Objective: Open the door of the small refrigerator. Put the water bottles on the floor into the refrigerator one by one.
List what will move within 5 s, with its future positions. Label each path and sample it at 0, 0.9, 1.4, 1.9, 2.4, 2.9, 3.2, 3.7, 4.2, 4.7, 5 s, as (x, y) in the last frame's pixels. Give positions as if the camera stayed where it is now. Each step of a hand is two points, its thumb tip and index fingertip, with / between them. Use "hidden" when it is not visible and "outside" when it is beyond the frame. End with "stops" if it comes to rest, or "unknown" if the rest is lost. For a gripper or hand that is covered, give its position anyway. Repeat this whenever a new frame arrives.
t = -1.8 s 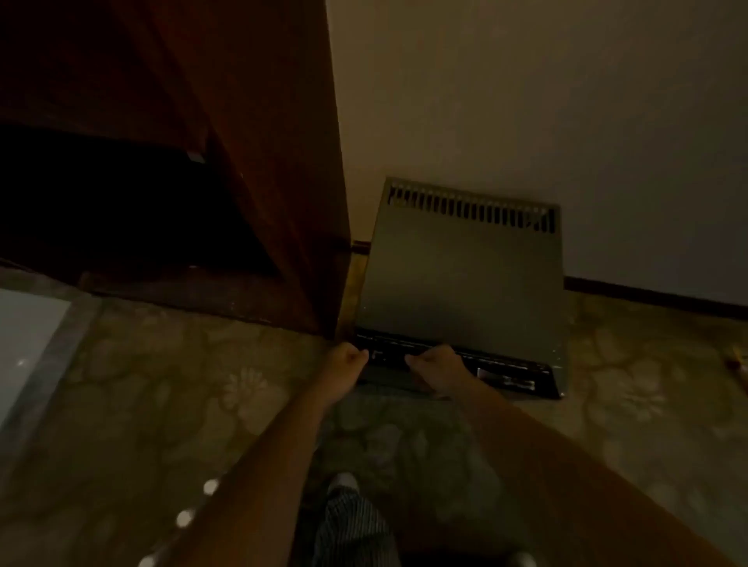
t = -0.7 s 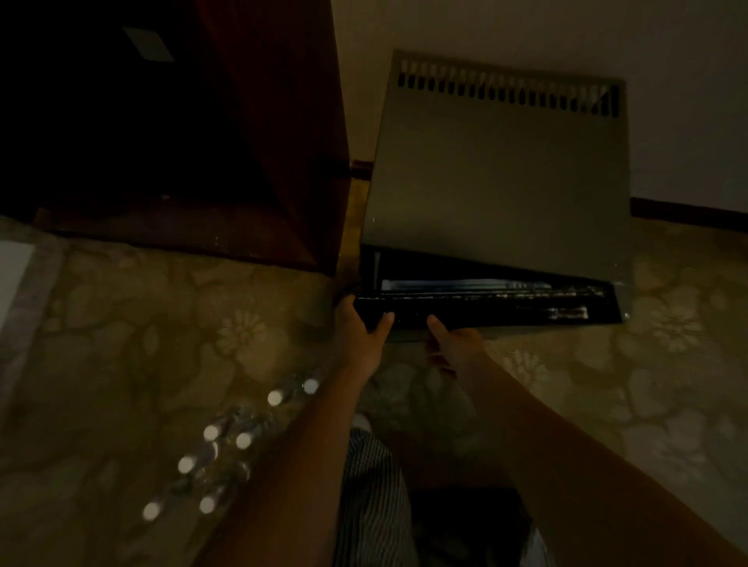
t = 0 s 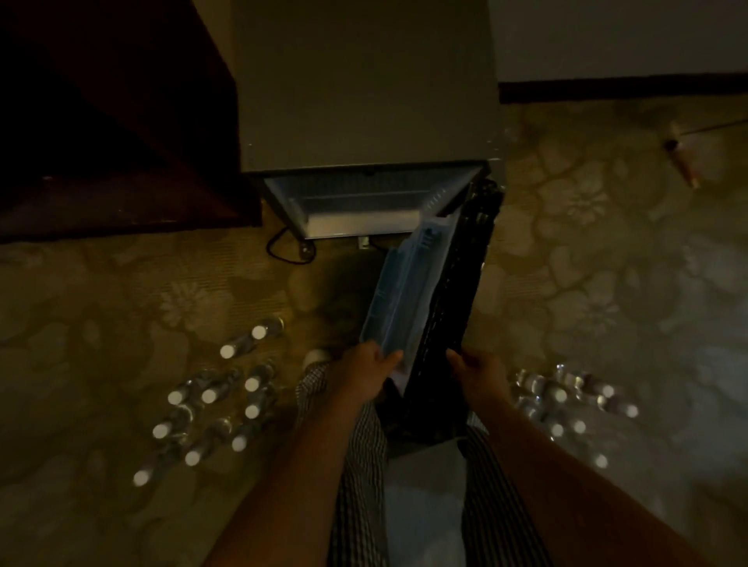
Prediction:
black mini refrigerator door: (438, 306) (545, 297) (522, 243) stops
left hand: (401, 351)/(388, 366) (608, 303)/(600, 274) (464, 280)/(460, 281) (355, 252)/(352, 254) (338, 223)/(330, 225) (306, 287)/(296, 272) (260, 371)/(250, 356) (269, 372)/(260, 357) (280, 341)/(259, 326) (284, 338)/(262, 319) (284, 335)/(262, 315)
right hand: (447, 352)/(444, 359) (634, 292)/(622, 293) (499, 231)/(489, 240) (375, 232)/(371, 234) (363, 208)/(362, 210) (338, 273)/(343, 264) (304, 354)/(302, 342) (277, 357)/(273, 344) (262, 338)/(260, 326) (251, 328)/(254, 319) (247, 326)/(252, 317)

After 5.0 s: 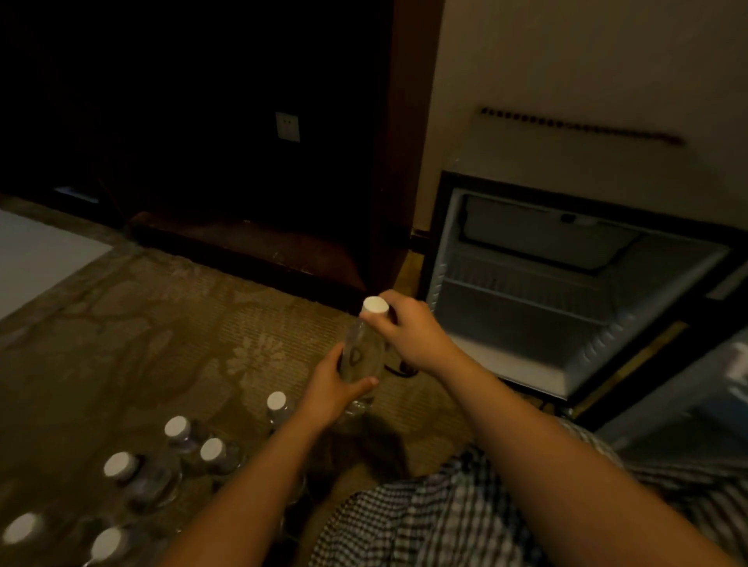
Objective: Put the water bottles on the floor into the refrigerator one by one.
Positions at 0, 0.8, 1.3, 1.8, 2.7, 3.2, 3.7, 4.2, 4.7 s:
clear water bottle with white cap: (363, 353) (547, 247) (499, 295) (474, 328) (456, 317) (465, 289) (469, 277) (470, 274) hidden
left hand: (377, 379)/(364, 341) (567, 269)/(567, 237) (508, 313)/(505, 292) (471, 337)/(476, 321) (451, 353)/(448, 321) (456, 337)/(451, 324) (456, 333)/(451, 322) (443, 319)/(443, 320) (349, 319)/(346, 307)
right hand: (360, 311)/(365, 313) (573, 252)/(572, 202) (505, 297)/(508, 270) (472, 334)/(479, 310) (454, 351)/(462, 322) (470, 334)/(472, 307) (469, 322)/(468, 313) (471, 324)/(464, 314) (385, 306)/(367, 283)

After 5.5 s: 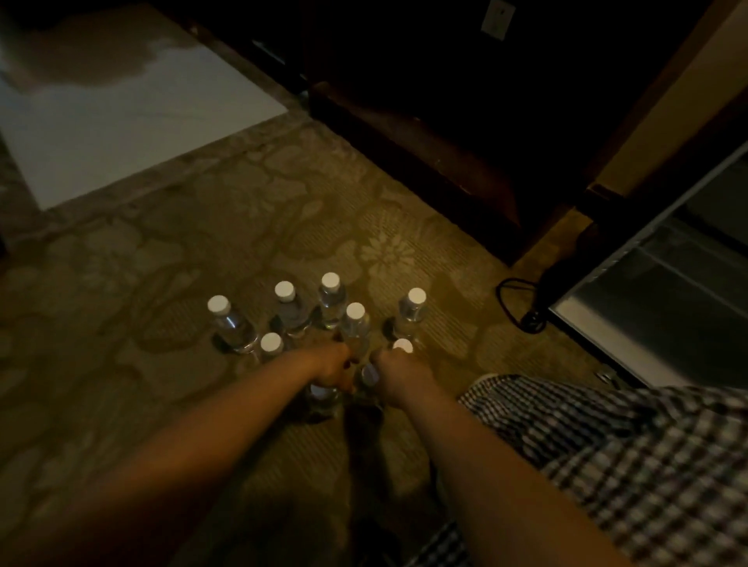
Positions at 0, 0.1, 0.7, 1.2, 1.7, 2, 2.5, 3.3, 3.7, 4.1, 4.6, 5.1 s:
clear water bottle with white cap: (369, 381) (367, 382) (365, 375) (474, 277) (740, 218) outside outside (631, 314) (625, 300) (623, 294) (632, 278) (652, 271)
left hand: (354, 386)/(363, 363) (353, 390)/(364, 364) (368, 389)/(376, 357) (508, 308)/(501, 247) outside outside outside (623, 310)/(624, 301) (610, 310)/(606, 290) (614, 308)/(614, 288) (616, 298)/(617, 283) (618, 300)/(615, 300)
right hand: (368, 373)/(373, 370) (366, 377)/(370, 375) (362, 337)/(364, 337) (508, 200)/(512, 217) outside outside outside (634, 303)/(647, 292) (623, 296)/(639, 282) (616, 318)/(631, 300) (617, 310)/(634, 286) (641, 316)/(634, 304)

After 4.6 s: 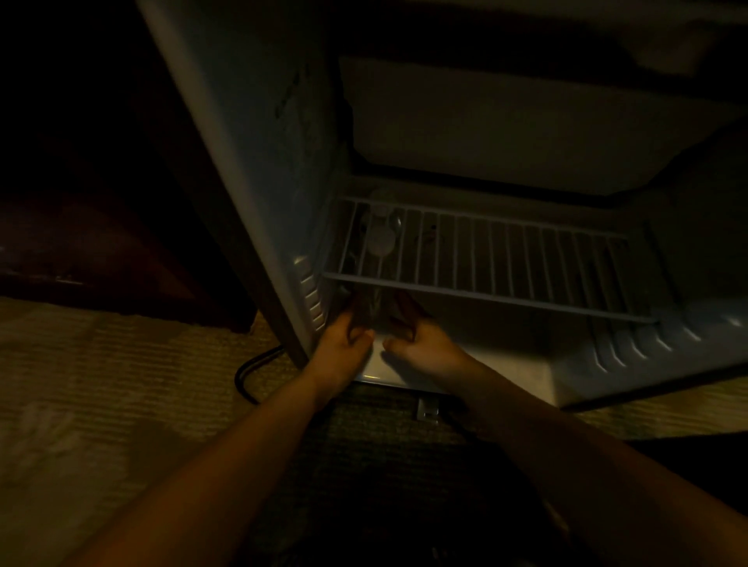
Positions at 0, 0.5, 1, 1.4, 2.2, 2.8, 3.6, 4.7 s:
left hand: (370, 327)/(365, 295) (356, 363)/(361, 351) outside/(139, 492) unknown
right hand: (382, 343)/(386, 287) (398, 366)/(387, 339) outside/(172, 432) unknown

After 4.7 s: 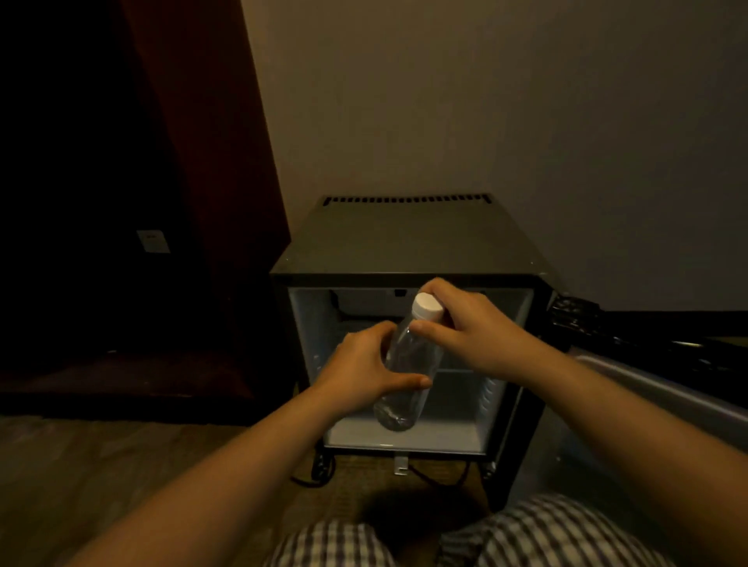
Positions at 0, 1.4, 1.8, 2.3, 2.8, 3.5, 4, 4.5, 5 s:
clear water bottle with white cap: (410, 364) (389, 394) (387, 375) (380, 358) (381, 349) stops
left hand: (433, 381)/(411, 341) (386, 431)/(386, 410) (386, 421)/(383, 400) (385, 398)/(382, 389) (377, 417)/(379, 413) (264, 413)/(272, 399) outside outside outside
right hand: (405, 321)/(412, 307) (390, 419)/(394, 410) (391, 421)/(391, 397) (392, 396)/(393, 389) (395, 410)/(389, 406) (316, 394)/(308, 388) outside outside outside

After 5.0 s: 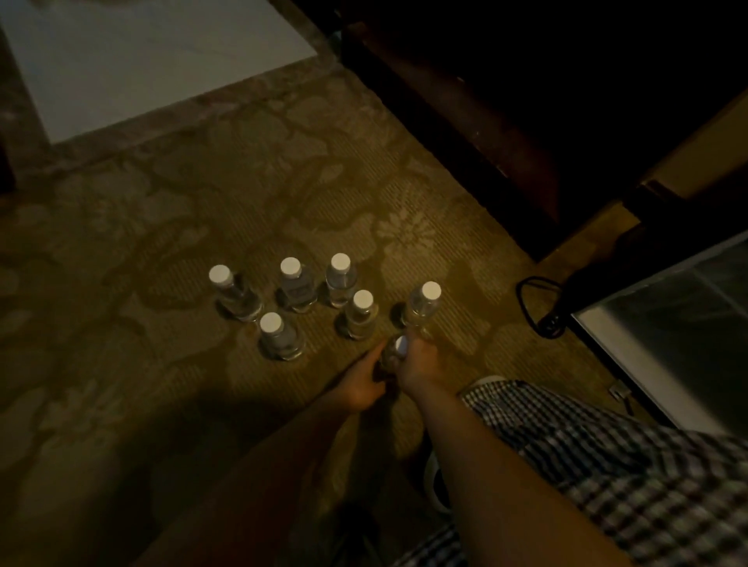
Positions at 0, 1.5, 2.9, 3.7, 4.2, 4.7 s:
clear water bottle with white cap: (395, 355) (715, 296) outside (685, 340) (688, 329) (693, 316)
left hand: (388, 384)/(389, 342) (693, 378)/outside outside/(738, 368) (659, 347)/(674, 330) (660, 345)/(672, 327) (665, 340)/(681, 320)
right hand: (393, 352)/(401, 334) outside outside (695, 344)/(716, 327) (664, 344)/(697, 332) (670, 339)/(688, 327)

